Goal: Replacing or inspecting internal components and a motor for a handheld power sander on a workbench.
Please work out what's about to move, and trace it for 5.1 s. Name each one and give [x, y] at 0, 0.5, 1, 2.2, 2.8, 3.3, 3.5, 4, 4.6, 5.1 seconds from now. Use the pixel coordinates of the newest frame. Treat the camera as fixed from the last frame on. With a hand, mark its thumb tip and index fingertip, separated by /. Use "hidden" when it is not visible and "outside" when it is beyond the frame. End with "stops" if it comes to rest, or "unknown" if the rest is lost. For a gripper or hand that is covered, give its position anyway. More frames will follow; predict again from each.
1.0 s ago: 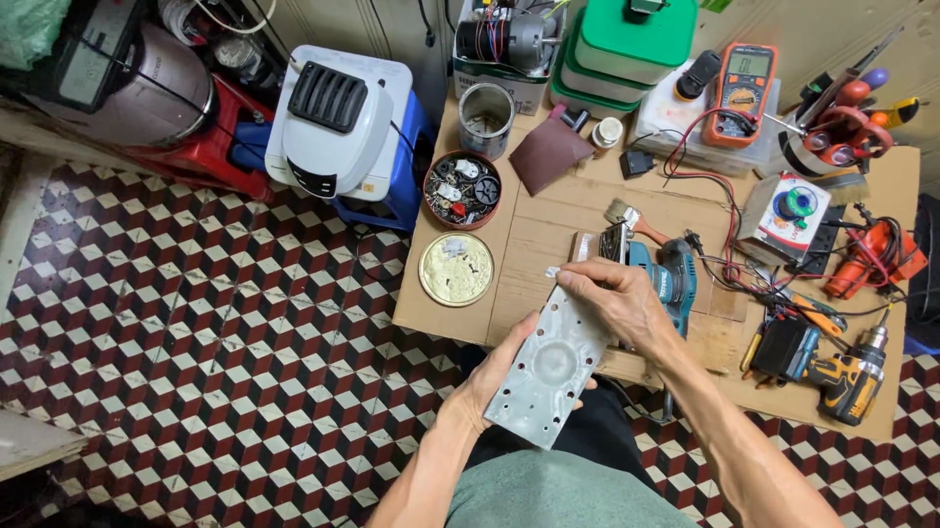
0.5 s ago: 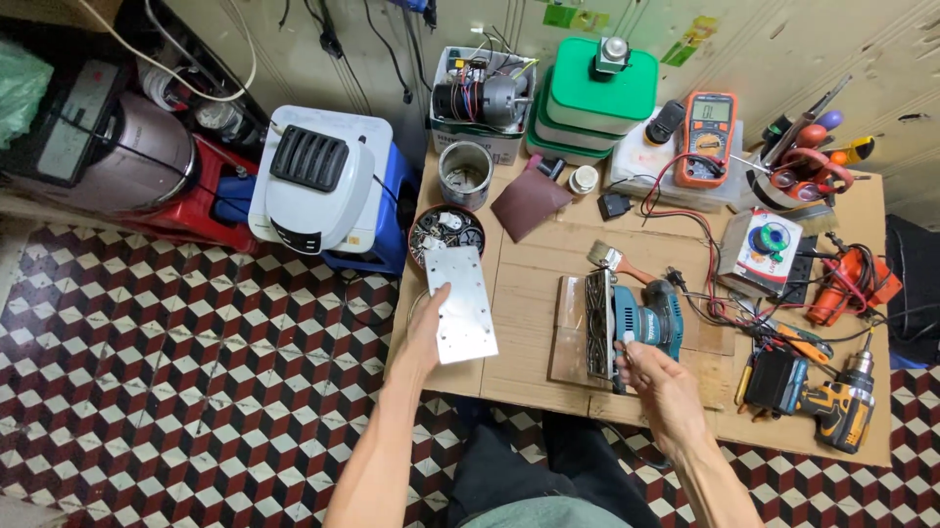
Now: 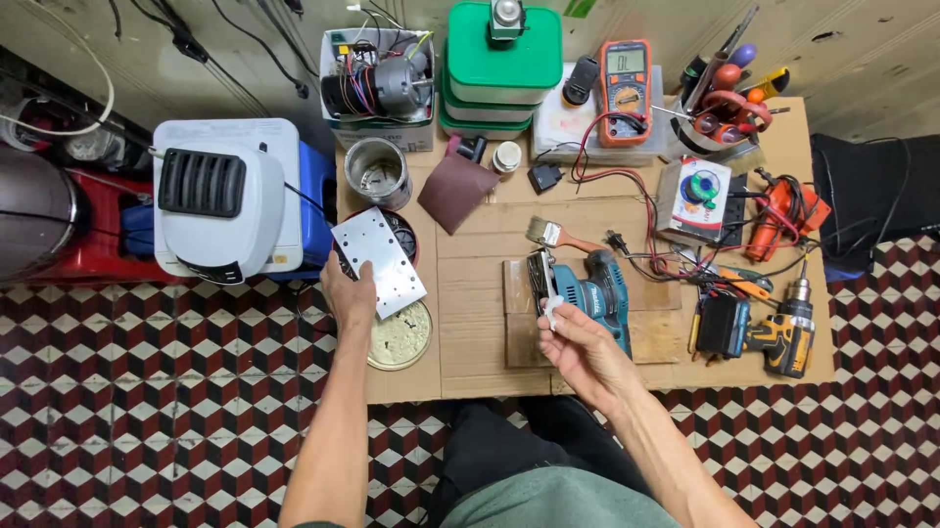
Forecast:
teal power sander: [583, 296] [583, 296] [583, 296] [652, 277] [712, 289] [719, 296] [716, 299] [719, 298] [725, 298] [703, 304]
small white scrap: [552, 308] [532, 343] [393, 340] [414, 329] stops
left hand: [366, 265]/[331, 251] [525, 354]/[526, 342] [401, 343]/[387, 328] [643, 338]/[582, 293] [665, 355]/[619, 300] [678, 351]/[655, 299] [675, 349]/[659, 305] [680, 343]/[670, 308] [679, 349]/[659, 301] [668, 362]/[593, 317]
right hand: [559, 319]/[549, 305] [532, 343]/[526, 339] [615, 394]/[610, 380] [627, 358]/[620, 348] [705, 257]/[681, 269] stops

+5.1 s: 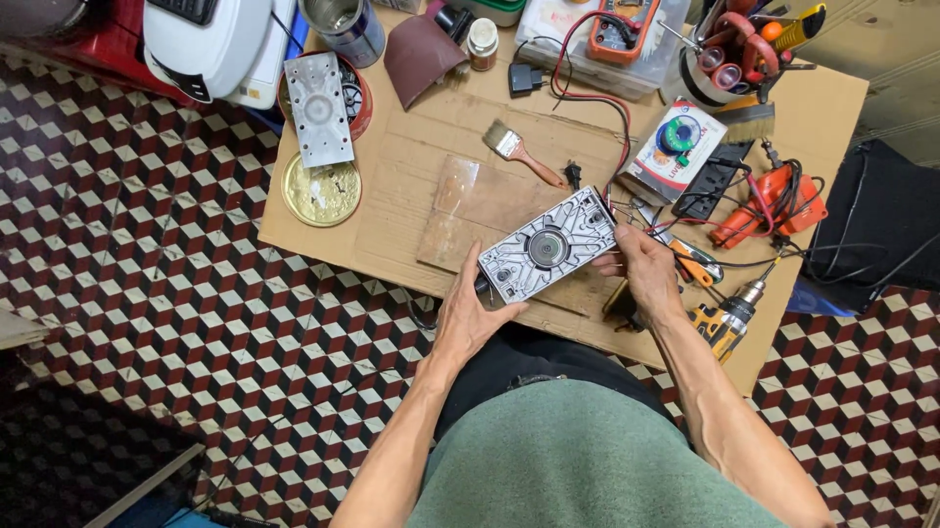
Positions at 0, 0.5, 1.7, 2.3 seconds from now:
left hand: [524, 310]/[474, 239] [526, 309]/[477, 241] [511, 319]/[459, 255] [493, 314]/[473, 279]

